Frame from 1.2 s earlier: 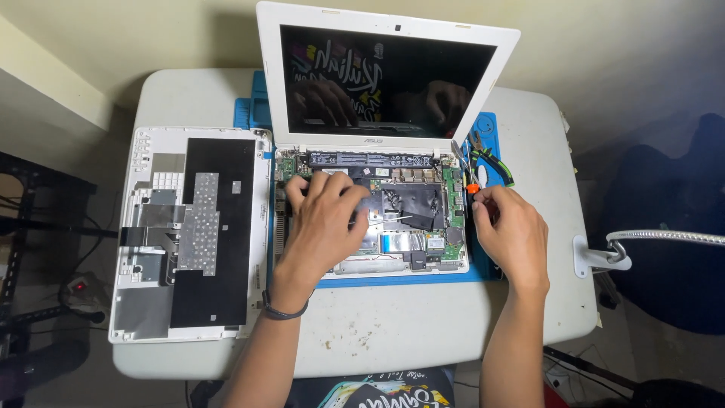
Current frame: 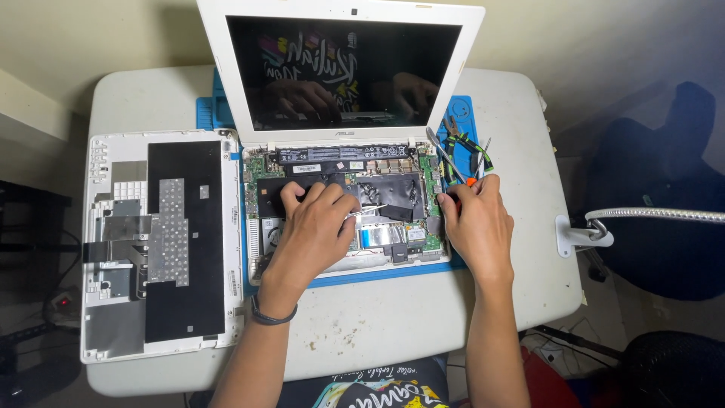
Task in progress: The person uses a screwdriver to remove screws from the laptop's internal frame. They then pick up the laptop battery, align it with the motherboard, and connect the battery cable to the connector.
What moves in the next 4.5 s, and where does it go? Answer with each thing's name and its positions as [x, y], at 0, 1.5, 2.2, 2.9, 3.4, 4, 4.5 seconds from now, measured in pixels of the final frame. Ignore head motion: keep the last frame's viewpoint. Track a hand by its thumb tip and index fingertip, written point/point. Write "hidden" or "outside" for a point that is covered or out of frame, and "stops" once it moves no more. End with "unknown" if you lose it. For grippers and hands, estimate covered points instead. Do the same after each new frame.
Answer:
orange-handled screwdriver: [470, 184] [456, 204] [462, 211] [469, 200] [476, 190] [452, 225] [452, 225]
left hand: [350, 220]/[354, 214] [335, 201]/[313, 168] [411, 260]/[414, 231] [404, 259]/[407, 231] [394, 236]/[398, 214] [388, 219]/[390, 195] [388, 220]/[392, 195]
right hand: [447, 196]/[450, 198] [451, 211]/[453, 195] [455, 224]/[453, 192] [457, 205]/[460, 206] [485, 198]/[481, 197] [464, 206]/[453, 189] [471, 200]/[459, 194]

